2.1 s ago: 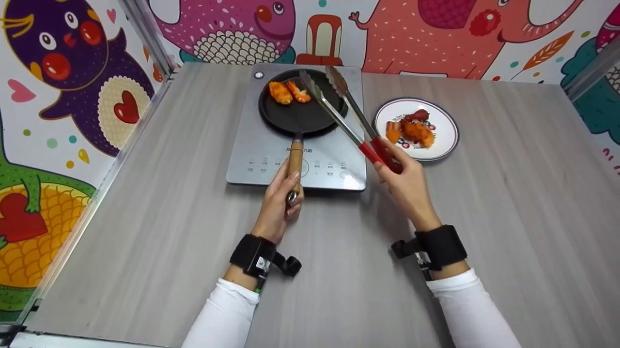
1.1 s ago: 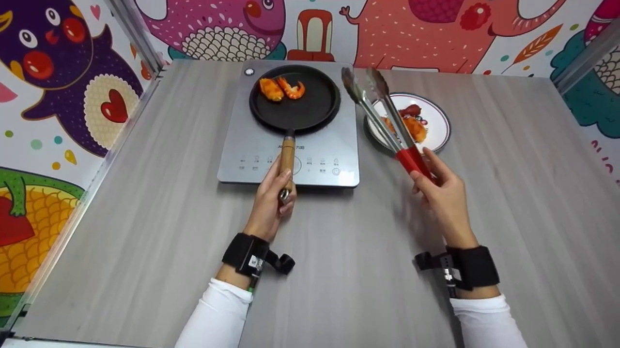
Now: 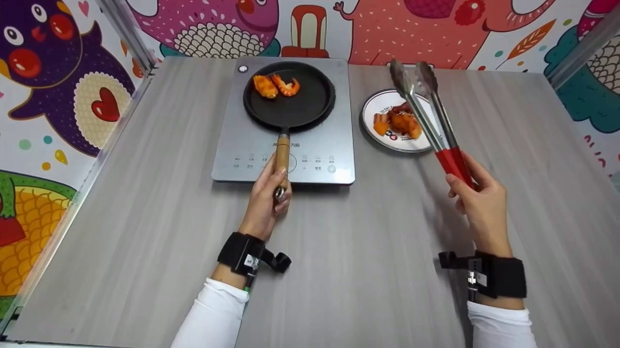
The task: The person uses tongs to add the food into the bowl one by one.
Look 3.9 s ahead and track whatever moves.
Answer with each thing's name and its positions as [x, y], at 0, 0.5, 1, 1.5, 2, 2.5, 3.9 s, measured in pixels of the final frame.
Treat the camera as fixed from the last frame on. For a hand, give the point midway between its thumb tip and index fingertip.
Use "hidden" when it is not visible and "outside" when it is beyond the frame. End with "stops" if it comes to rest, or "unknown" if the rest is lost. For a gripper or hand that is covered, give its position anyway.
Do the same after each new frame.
metal tongs with red handles: [435, 127] [432, 133] [414, 149] [418, 155] [422, 159] [426, 160] [423, 148]
small orange food chunk: [381, 128] [381, 128] [381, 128] [381, 128] [387, 127] [392, 126] [400, 115]
right hand: [456, 169] [455, 172] [440, 181] [445, 187] [450, 189] [454, 189] [451, 183]

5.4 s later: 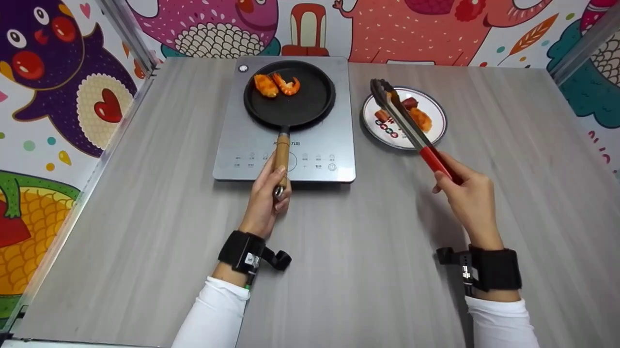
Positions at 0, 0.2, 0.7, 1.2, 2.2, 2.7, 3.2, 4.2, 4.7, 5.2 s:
metal tongs with red handles: [413, 130] [405, 124] [374, 110] [353, 107] [331, 98] [325, 95] [318, 93] [310, 96] stops
small orange food chunk: [388, 97] [380, 91] [345, 77] [325, 75] [304, 72] [300, 69] [291, 66] [283, 71] stops
right hand: [438, 166] [431, 159] [400, 142] [378, 138] [354, 125] [349, 121] [343, 119] [333, 120] [336, 122] [338, 121]

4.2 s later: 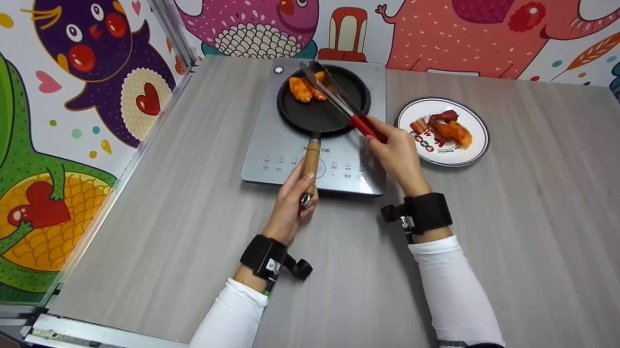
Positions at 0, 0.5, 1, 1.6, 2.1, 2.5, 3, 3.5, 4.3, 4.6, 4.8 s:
metal tongs with red handles: [345, 103] [343, 104] [345, 103] [345, 103] [349, 105] [357, 109] [371, 119] [396, 128] [439, 144] [442, 150] [444, 154]
right hand: [366, 130] [369, 132] [372, 131] [371, 132] [377, 134] [384, 139] [402, 152] [426, 166] [464, 182] [467, 187] [468, 189]

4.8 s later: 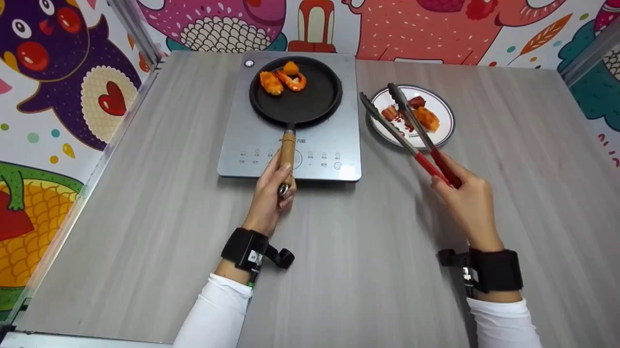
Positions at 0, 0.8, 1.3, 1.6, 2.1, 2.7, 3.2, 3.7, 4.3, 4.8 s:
metal tongs with red handles: [414, 137] [419, 145] [421, 147] [423, 147] [422, 146] [424, 142] [419, 132] [397, 122] [370, 99] [358, 97]
striped pork belly piece: [389, 113] [389, 113] [393, 111] [394, 110] [395, 107] [395, 101] [389, 88] [359, 73] [332, 53] [323, 56]
right hand: [438, 169] [441, 171] [444, 176] [444, 177] [446, 175] [447, 174] [443, 169] [424, 162] [395, 135] [382, 132]

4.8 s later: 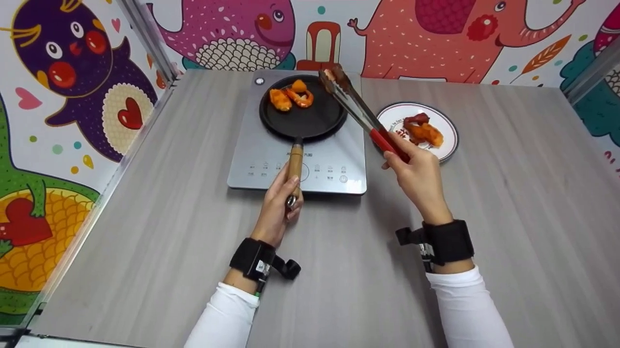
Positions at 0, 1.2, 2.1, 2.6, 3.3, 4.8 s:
metal tongs with red handles: [362, 114] [350, 117] [358, 120] [364, 126] [393, 142] [436, 153]
striped pork belly piece: [329, 75] [317, 84] [318, 88] stops
right hand: [386, 147] [372, 144] [386, 149] [394, 156] [420, 172] [465, 187]

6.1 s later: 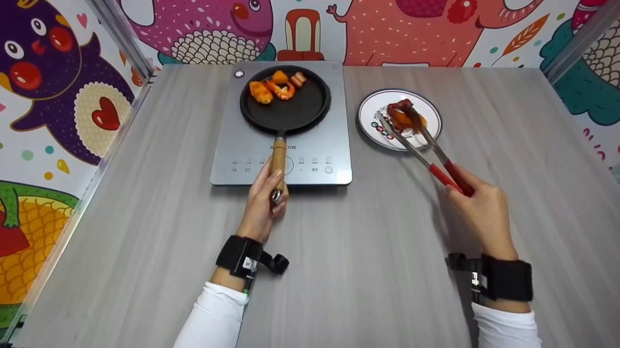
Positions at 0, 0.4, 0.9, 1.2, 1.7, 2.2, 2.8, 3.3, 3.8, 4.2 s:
metal tongs with red handles: [426, 152] [423, 156] [421, 155] [421, 156] [420, 157] [426, 154] [426, 150] [421, 143] [400, 132] [376, 119]
orange-brown fried chicken piece: [401, 118] [401, 118] [401, 118] [401, 118] [401, 118] [401, 121] [402, 117] [396, 107] [373, 95] [344, 83]
right hand: [451, 179] [450, 181] [446, 182] [446, 182] [444, 184] [449, 184] [448, 182] [445, 176] [429, 165] [405, 154]

